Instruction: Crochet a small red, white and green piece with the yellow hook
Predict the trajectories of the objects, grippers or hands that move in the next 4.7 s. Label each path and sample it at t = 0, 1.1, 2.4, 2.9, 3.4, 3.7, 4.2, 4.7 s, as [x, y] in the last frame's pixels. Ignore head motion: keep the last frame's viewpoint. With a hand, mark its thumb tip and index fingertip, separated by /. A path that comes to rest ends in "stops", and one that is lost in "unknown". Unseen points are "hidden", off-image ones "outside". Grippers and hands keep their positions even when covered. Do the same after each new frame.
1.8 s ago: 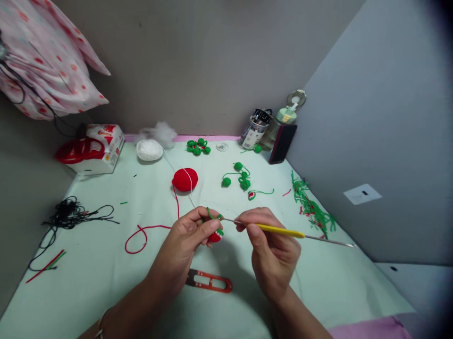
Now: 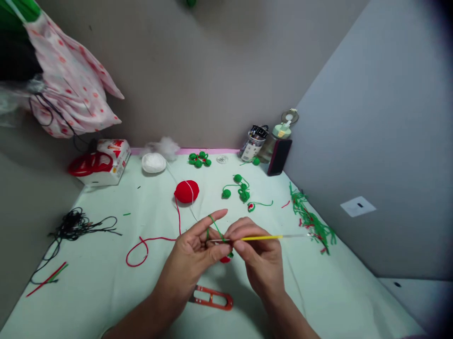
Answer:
yellow-handled crochet hook: [262, 238] outside [310, 283] [271, 274] [245, 309] [270, 265] [267, 247] [259, 220]
red, white and green crochet piece: [226, 253] outside [256, 282] [224, 290] [216, 274] [215, 258] [220, 272] [228, 259]
left hand: [235, 241]/[227, 210] [113, 219]/[117, 210] [260, 276]/[247, 240] [232, 267]/[223, 230] [219, 247]/[217, 222] [221, 243]/[209, 212] [228, 252]/[224, 225] [233, 252]/[231, 231]
right hand: [232, 240]/[228, 238] outside [265, 274]/[264, 275] [230, 268]/[226, 265] [224, 266]/[211, 257] [233, 250]/[222, 249] [238, 241]/[229, 242] [236, 213]/[230, 215]

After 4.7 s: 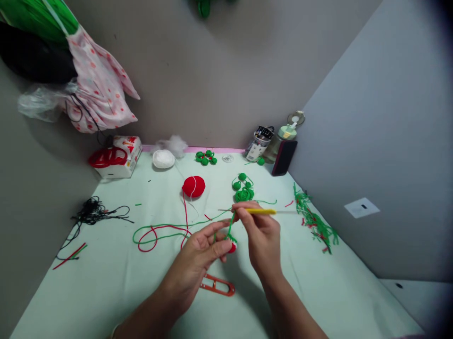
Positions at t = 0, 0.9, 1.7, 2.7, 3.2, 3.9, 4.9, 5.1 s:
yellow-handled crochet hook: [260, 211] [267, 236] [259, 252] [241, 256] [245, 230] [240, 230] [279, 238] [291, 242]
red, white and green crochet piece: [231, 245] [214, 227] [213, 218] [213, 230] [216, 230] [218, 241] [254, 244] [258, 244]
left hand: [235, 237]/[234, 221] [216, 222]/[214, 211] [217, 218]/[208, 201] [212, 219]/[204, 206] [212, 222]/[209, 208] [223, 243]/[225, 215] [141, 179]/[170, 186] [185, 228]/[219, 267]
right hand: [239, 205]/[234, 206] [239, 231]/[230, 231] [232, 234]/[224, 229] [222, 240]/[215, 232] [227, 228]/[225, 225] [225, 235]/[221, 239] [266, 235]/[259, 236] [272, 236]/[264, 235]

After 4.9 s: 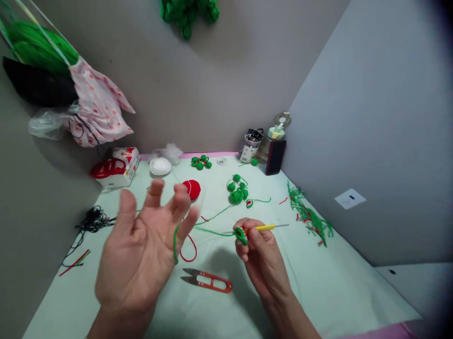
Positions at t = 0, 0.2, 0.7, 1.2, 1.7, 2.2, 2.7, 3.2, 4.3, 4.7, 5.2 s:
yellow-handled crochet hook: [262, 228] [270, 231] [264, 235] [271, 225] [256, 222] [251, 220] [253, 203] [247, 201] [247, 210] [253, 206] [245, 220]
red, white and green crochet piece: [241, 235] [243, 235] [230, 231] [221, 231] [223, 244] [224, 239] [231, 223] [219, 212] [224, 210] [231, 204] [222, 212]
left hand: [136, 182]/[160, 186] [170, 217]/[205, 253] [236, 235]/[214, 199] [226, 236]/[219, 211] [224, 246]/[225, 239] [227, 241]/[230, 236] [236, 220]/[229, 222] [224, 211]/[208, 213] [225, 205]/[218, 213] [182, 192]/[190, 197] [180, 209]/[175, 215]
right hand: [250, 227]/[245, 228] [254, 226]/[248, 226] [241, 229]/[237, 228] [251, 223]/[241, 224] [249, 218]/[243, 228] [246, 213]/[240, 223] [250, 199]/[243, 204] [239, 197]/[233, 200] [225, 212]/[224, 204] [236, 199]/[236, 199] [223, 213]/[229, 206]

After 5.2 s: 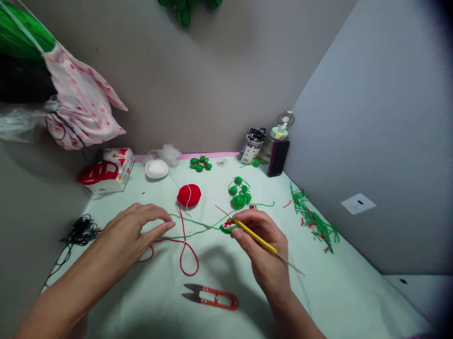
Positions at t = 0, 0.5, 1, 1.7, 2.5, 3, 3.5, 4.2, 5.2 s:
yellow-handled crochet hook: [256, 237] [243, 255] [178, 182] [152, 168] [233, 234] [243, 224] [239, 223] [234, 225] [236, 220]
red, white and green crochet piece: [229, 227] [210, 241] [152, 205] [125, 202] [203, 233] [217, 224] [219, 229] [223, 235] [221, 233]
orange thread snips: [212, 297] [212, 297] [208, 294] [178, 239] [204, 314] stops
left hand: [180, 222]/[173, 228] [211, 228]/[210, 240] [151, 187]/[149, 206] [124, 183]/[122, 200] [207, 216]/[204, 224] [220, 218]/[216, 218] [219, 218]/[220, 221] [219, 231]/[217, 231] [214, 218]/[216, 226]
right hand: [230, 228]/[237, 220] [214, 245]/[216, 242] [199, 299]/[206, 275] [172, 248]/[175, 238] [222, 232]/[211, 226] [233, 220]/[224, 220] [224, 226]/[228, 224] [224, 229]/[226, 226] [225, 226]/[230, 224]

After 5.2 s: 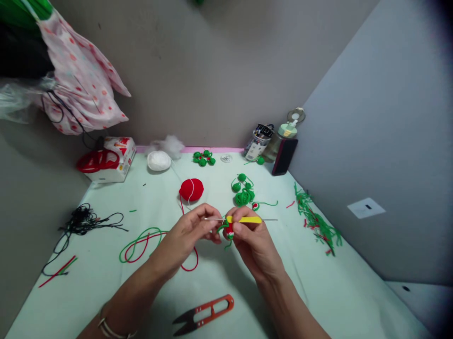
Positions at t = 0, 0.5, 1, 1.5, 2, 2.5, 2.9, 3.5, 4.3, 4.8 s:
yellow-handled crochet hook: [244, 219] [248, 220] [240, 224] [242, 222] [244, 219] [246, 224] [243, 225] [244, 227] [249, 234] [252, 231]
red, white and green crochet piece: [228, 232] [237, 232] [232, 241] [230, 235] [225, 221] [226, 224] [224, 224] [220, 229] [223, 225] [226, 226]
left hand: [220, 215]/[222, 224] [220, 214]/[212, 219] [212, 210]/[203, 214] [189, 197]/[188, 204] [208, 220]/[218, 217] [221, 227]/[224, 225] [221, 226]/[223, 225] [218, 220]/[220, 226] [211, 225]/[216, 230] [218, 220]/[223, 224]
right hand: [233, 225]/[236, 223] [237, 225]/[240, 225] [237, 232]/[237, 232] [232, 228]/[234, 229] [227, 222]/[227, 214] [221, 229]/[229, 220] [220, 229]/[226, 221] [217, 229]/[222, 225] [221, 223]/[225, 229] [226, 222]/[225, 219]

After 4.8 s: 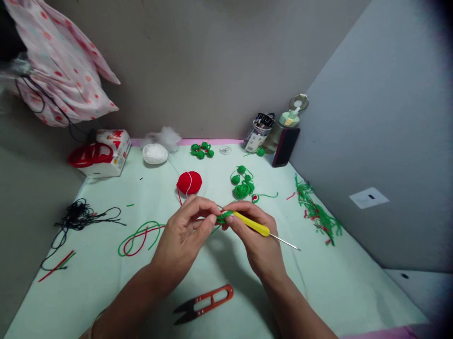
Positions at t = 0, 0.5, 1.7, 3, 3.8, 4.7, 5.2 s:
yellow-handled crochet hook: [250, 223] [252, 232] [269, 242] [253, 284] [263, 272] [239, 290] [236, 292]
red, white and green crochet piece: [223, 218] [223, 222] [229, 230] [212, 214] hidden [208, 214] [206, 211]
left hand: [214, 213]/[220, 217] [219, 214]/[213, 211] [222, 220]/[229, 226] [204, 216]/[214, 191] [203, 215]/[226, 203] [202, 215]/[215, 197] [201, 213]/[215, 201]
right hand: [223, 215]/[222, 212] [229, 223]/[222, 219] [230, 230]/[236, 231] [233, 251]/[215, 245] [235, 244]/[220, 243] [224, 254]/[204, 240] [221, 251]/[205, 237]

